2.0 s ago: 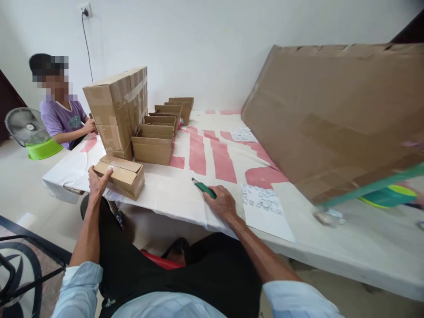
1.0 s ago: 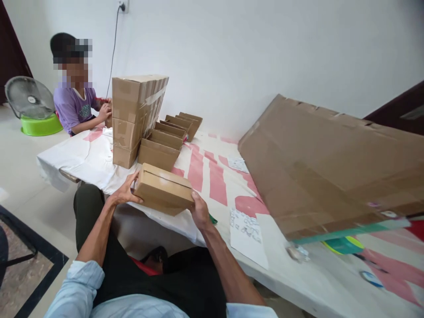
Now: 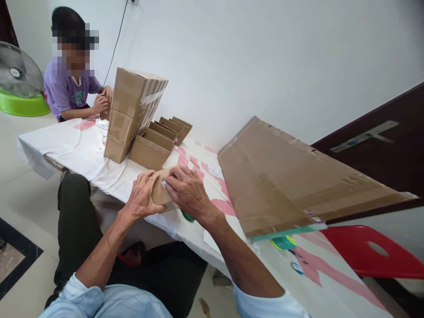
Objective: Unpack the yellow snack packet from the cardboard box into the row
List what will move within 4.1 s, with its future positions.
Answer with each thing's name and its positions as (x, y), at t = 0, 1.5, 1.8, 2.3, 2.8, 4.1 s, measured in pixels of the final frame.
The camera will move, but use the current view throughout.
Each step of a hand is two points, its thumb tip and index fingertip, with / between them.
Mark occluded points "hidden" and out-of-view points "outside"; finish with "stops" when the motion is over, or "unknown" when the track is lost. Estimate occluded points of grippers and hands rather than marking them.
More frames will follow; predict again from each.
small cardboard box: (164, 190) (169, 191) (164, 183) (167, 179) (162, 178) (166, 180)
left hand: (166, 208)/(163, 174) (165, 210)/(163, 175) (156, 200)/(152, 169) (157, 191)/(151, 163) (150, 188)/(147, 160) (154, 192)/(149, 165)
right hand: (167, 182)/(165, 185) (172, 174)/(172, 180) (228, 186)/(225, 189) (239, 235)/(235, 237) (236, 233)/(230, 233) (212, 226)/(206, 225)

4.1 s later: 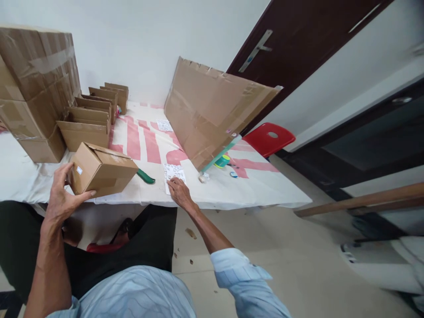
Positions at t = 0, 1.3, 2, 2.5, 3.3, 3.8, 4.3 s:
small cardboard box: (103, 170) (99, 182) (97, 182) (94, 189) stops
green utility knife: (145, 177) (145, 177) (145, 177) (144, 178) (142, 180) (112, 176) (92, 177)
left hand: (94, 190)/(76, 164) (107, 196)/(87, 169) (85, 204)/(71, 176) (78, 206)/(62, 189) (75, 200)/(70, 190) (76, 201)/(71, 188) (78, 203)/(72, 188)
right hand: (169, 185)/(165, 185) (91, 173)/(94, 176) (114, 166)/(113, 163) (119, 181)/(120, 174) (144, 184)/(146, 185) (115, 174)/(118, 177) (95, 176)/(101, 178)

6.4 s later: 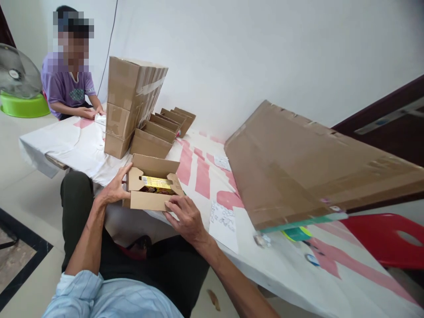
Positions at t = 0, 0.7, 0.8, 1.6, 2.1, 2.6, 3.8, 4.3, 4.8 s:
small cardboard box: (153, 185) (153, 184) (154, 185) (155, 184) (155, 185) (159, 181) (168, 180) stops
yellow snack packet: (156, 184) (156, 184) (156, 184) (156, 184) (157, 180) (184, 158) (173, 149) (166, 154) (182, 142)
left hand: (138, 196)/(133, 163) (138, 198)/(134, 164) (138, 198)/(134, 164) (138, 197)/(134, 165) (138, 197)/(133, 165) (146, 182)/(144, 161) (159, 161)/(150, 156) (159, 163)/(148, 161) (167, 158)/(156, 149)
right hand: (167, 208)/(163, 207) (170, 197)/(167, 193) (171, 191)/(172, 189) (178, 184)/(172, 183) (166, 186)/(162, 179) (195, 161)/(192, 151) unknown

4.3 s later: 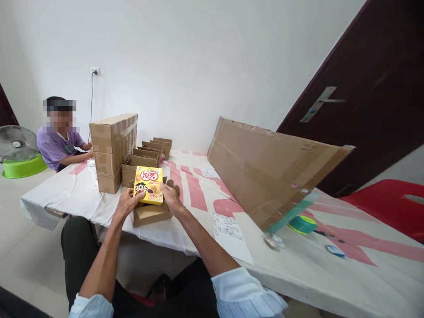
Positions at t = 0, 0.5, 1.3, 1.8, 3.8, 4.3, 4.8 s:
small cardboard box: (153, 209) (153, 209) (153, 209) (158, 203) stops
green utility knife: (190, 223) (190, 223) (190, 223) (190, 223) (187, 213) stops
yellow snack packet: (148, 185) (153, 174) (201, 178) (227, 199) (145, 178) (146, 175) (147, 171)
left hand: (148, 192)/(140, 193) (150, 187)/(142, 182) (139, 206)/(126, 178) (138, 214)/(132, 187) (150, 187)/(146, 195) (151, 181)/(147, 188) (152, 178)/(149, 184)
right hand: (158, 182)/(152, 185) (165, 174)/(157, 166) (196, 191)/(198, 180) (222, 210)/(231, 207) (187, 219)/(186, 214) (190, 222)/(189, 216) (189, 221)/(189, 216)

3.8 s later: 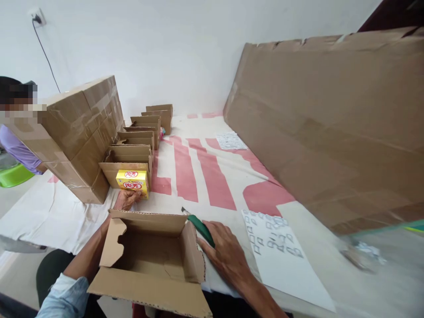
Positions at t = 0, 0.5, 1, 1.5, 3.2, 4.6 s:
small cardboard box: (152, 261) (152, 261) (152, 261) (152, 261) (141, 307) hidden
green utility knife: (199, 228) (202, 227) (202, 228) (205, 234) (209, 256) (209, 256)
yellow snack packet: (132, 182) (135, 174) (135, 168) (135, 174) (135, 174) hidden
left hand: (142, 192)/(139, 201) (144, 182)/(141, 190) (144, 177)/(142, 184) (94, 241)/(113, 203) unknown
right hand: (200, 235)/(199, 224) (205, 236)/(203, 225) (205, 235)/(203, 226) (205, 237)/(204, 229) outside/(189, 261) unknown

